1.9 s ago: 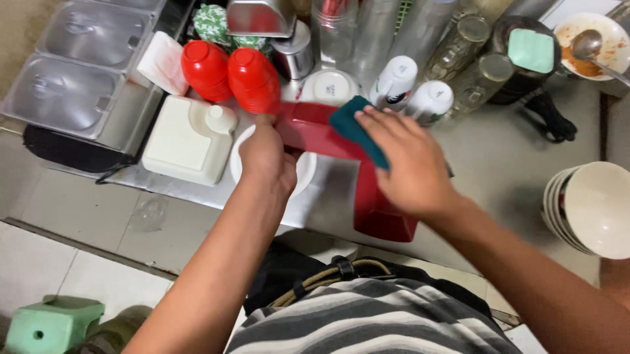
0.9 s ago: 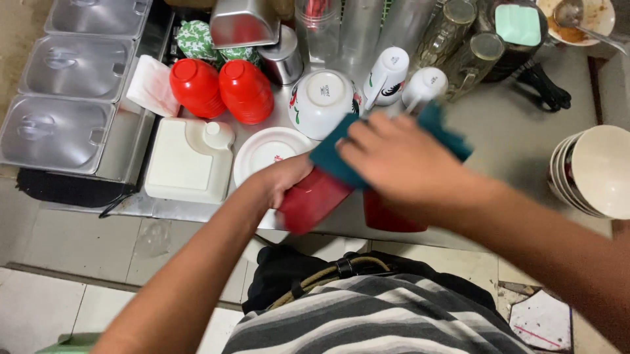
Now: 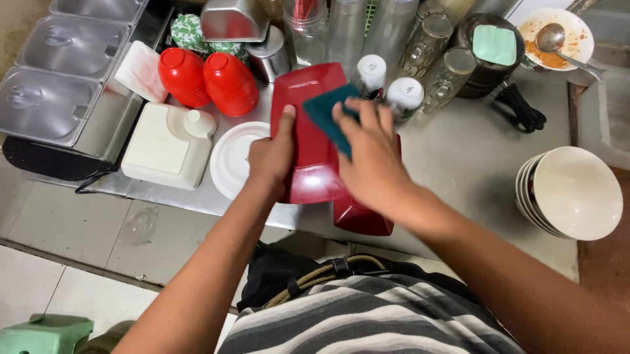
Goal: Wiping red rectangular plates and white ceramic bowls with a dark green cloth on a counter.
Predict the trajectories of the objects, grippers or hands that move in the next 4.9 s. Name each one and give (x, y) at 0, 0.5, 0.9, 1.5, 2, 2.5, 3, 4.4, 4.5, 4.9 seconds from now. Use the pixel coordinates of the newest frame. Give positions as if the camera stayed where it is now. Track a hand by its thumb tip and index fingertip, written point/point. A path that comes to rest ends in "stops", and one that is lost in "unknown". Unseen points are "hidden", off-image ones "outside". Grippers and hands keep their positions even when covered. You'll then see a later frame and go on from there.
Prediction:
red rectangular plate: (311, 135) (313, 147) (305, 149) (307, 123) (342, 94) (320, 123) (304, 143) (308, 119) (315, 142) (315, 140)
dark green cloth: (335, 116) (332, 85) (316, 90) (354, 134) (376, 158) (324, 139) (309, 163) (280, 125) (291, 106) (309, 102)
left hand: (289, 109)/(288, 149) (286, 120)/(288, 155) (279, 116)/(281, 149) (264, 93)/(281, 130) (348, 116)/(288, 71) (282, 79)/(344, 91) (251, 95)/(344, 116) (260, 62)/(310, 77) (282, 69)/(323, 83) (289, 74)/(336, 87)
right hand: (342, 152)/(336, 109) (335, 105)/(332, 66) (321, 116)/(309, 75) (354, 96)/(351, 92) (360, 114)/(354, 123) (315, 164)/(314, 118) (293, 166)/(298, 139) (268, 100)/(290, 58) (277, 79)/(301, 45) (293, 57)/(309, 30)

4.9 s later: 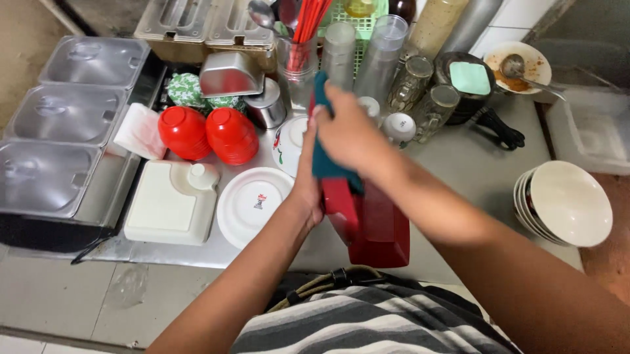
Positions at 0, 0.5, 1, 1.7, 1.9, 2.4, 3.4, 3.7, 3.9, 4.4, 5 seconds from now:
red rectangular plate: (337, 177) (305, 145) (325, 170) (362, 142) (352, 157) (333, 145) (367, 165) (366, 201) (347, 177) (372, 173) (369, 176)
dark green cloth: (329, 143) (361, 166) (402, 150) (404, 155) (386, 175) (366, 206) (391, 158) (384, 182) (395, 200) (434, 165) (431, 170)
left hand: (309, 121)/(348, 127) (250, 124)/(302, 124) (269, 161)/(299, 157) (341, 182)/(330, 159) (349, 179)/(345, 166) (320, 156)/(325, 158) (353, 175)/(357, 173) (346, 141)/(346, 147) (306, 128)/(307, 139) (330, 164)/(333, 167) (334, 165)/(334, 162)
right hand: (313, 105)/(321, 81) (349, 169)/(343, 125) (417, 143)/(398, 132) (407, 136)/(387, 120) (382, 155)/(382, 143) (359, 179)/(350, 179) (390, 127)/(382, 130) (373, 151)/(368, 157) (378, 174)/(375, 179) (412, 156)/(415, 152) (416, 147)/(414, 148)

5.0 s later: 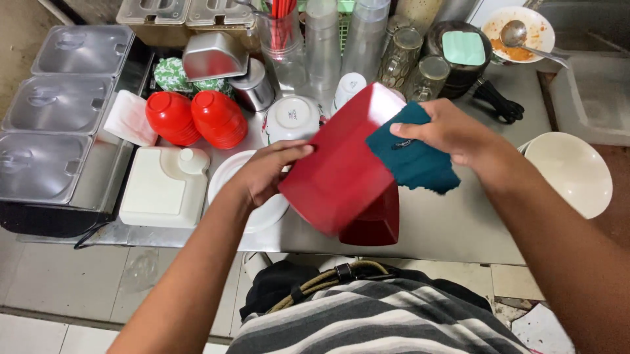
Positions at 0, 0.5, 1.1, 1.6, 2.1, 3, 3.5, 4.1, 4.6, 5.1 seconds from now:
red rectangular plate: (346, 159) (327, 138) (321, 131) (344, 166) (349, 139) (333, 172) (337, 160) (346, 140) (347, 154) (334, 160)
dark green cloth: (411, 152) (360, 176) (366, 166) (410, 150) (367, 165) (356, 125) (342, 153) (360, 146) (361, 127) (356, 135)
left hand: (308, 149)/(311, 145) (311, 134)/(318, 142) (277, 128)/(280, 140) (319, 157)/(322, 155) (320, 147)/(322, 154) (298, 144)/(317, 142) (281, 127)/(323, 125) (320, 112)/(320, 101) (302, 115)/(343, 113) (286, 123)/(325, 124)
right hand: (395, 128)/(395, 129) (349, 152)/(346, 153) (369, 138)/(365, 138) (389, 130)/(388, 131) (368, 136)/(364, 137) (359, 99)/(368, 93) (354, 148)/(368, 114) (370, 130)/(368, 129) (351, 173)/(347, 120) (343, 162)/(328, 135)

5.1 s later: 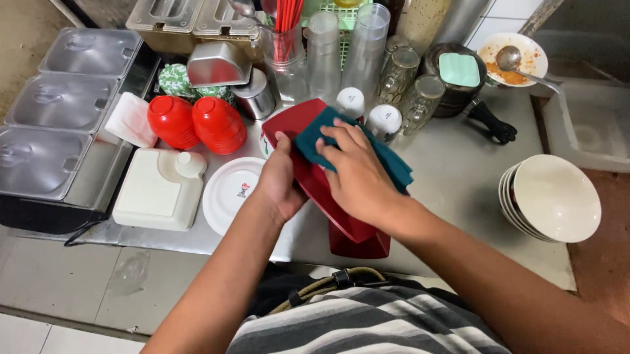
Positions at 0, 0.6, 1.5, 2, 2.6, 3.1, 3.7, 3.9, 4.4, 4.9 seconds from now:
red rectangular plate: (325, 169) (311, 170) (318, 176) (317, 176) (315, 140) (314, 154) (317, 170) (314, 182) (312, 179) (308, 152)
dark green cloth: (346, 146) (333, 172) (322, 164) (334, 169) (356, 163) (317, 145) (304, 164) (319, 165) (318, 166) (334, 176)
left hand: (280, 131)/(319, 133) (256, 125)/(297, 129) (269, 128)/(309, 142) (266, 130)/(308, 141) (287, 138)/(317, 139) (265, 145)/(303, 138) (256, 153)/(298, 149) (255, 150)/(298, 153) (259, 153)/(300, 156) (277, 149)/(311, 163)
right hand: (333, 172)/(319, 144) (333, 210)/(309, 165) (320, 195)/(313, 158) (368, 191)/(334, 170) (316, 168)/(348, 143) (309, 196)/(329, 130) (315, 208)/(296, 172) (342, 209)/(322, 171) (316, 208)/(313, 170) (304, 191)/(331, 143)

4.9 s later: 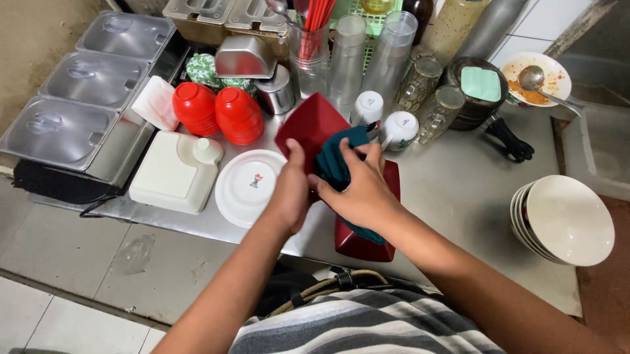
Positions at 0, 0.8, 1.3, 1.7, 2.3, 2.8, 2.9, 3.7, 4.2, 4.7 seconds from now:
red rectangular plate: (323, 148) (294, 153) (303, 151) (275, 135) (293, 166) (264, 176) (267, 182) (291, 194) (329, 205) (377, 213)
dark green cloth: (346, 172) (349, 147) (304, 168) (324, 174) (312, 132) (277, 126) (238, 152) (284, 148) (341, 158) (388, 151)
left hand: (293, 141)/(324, 159) (233, 151)/(270, 141) (252, 143)/(285, 152) (228, 113)/(248, 118) (280, 99)/(282, 113) (250, 101)/(265, 116) (258, 113)/(279, 122) (277, 128)/(301, 142) (312, 145)/(330, 155) (350, 152)/(369, 165)
right hand: (316, 183)/(347, 140) (327, 177)/(313, 157) (307, 209)/(296, 147) (323, 203)/(318, 180) (274, 147)/(312, 133) (254, 145)/(272, 138) (224, 172)/(239, 126) (274, 165)/(297, 125) (334, 178)/(340, 152) (377, 173)/(381, 137)

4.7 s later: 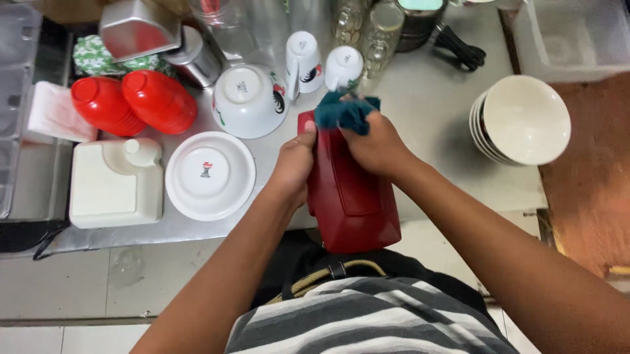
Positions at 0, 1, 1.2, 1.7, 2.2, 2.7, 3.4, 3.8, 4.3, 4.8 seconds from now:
red rectangular plate: (349, 180) (341, 163) (337, 164) (329, 161) (331, 156) (331, 156) (331, 156) (328, 153) (317, 183) (246, 190)
dark green cloth: (345, 113) (390, 181) (384, 183) (387, 184) (414, 158) stops
white round plate with logo: (210, 176) (210, 176) (210, 176) (210, 176) (210, 176) (219, 175) (239, 198) (237, 205) (234, 206) (193, 229)
left hand: (307, 122)/(331, 130) (312, 120)/(314, 150) (311, 122)/(304, 142) (330, 136)/(294, 140) (304, 148)/(265, 141) (227, 178)/(171, 187) (229, 207)/(175, 225) (216, 213)/(207, 208) (191, 217)/(199, 210) (146, 243)/(161, 231)
right hand: (339, 139)/(335, 98) (364, 179)/(380, 174) (362, 179)/(382, 175) (364, 163)/(385, 168) (387, 147)/(426, 120) (301, 176)/(331, 153) (237, 198)/(282, 172) (294, 167)/(330, 146) (302, 197)/(354, 181) (233, 206)/(275, 177)

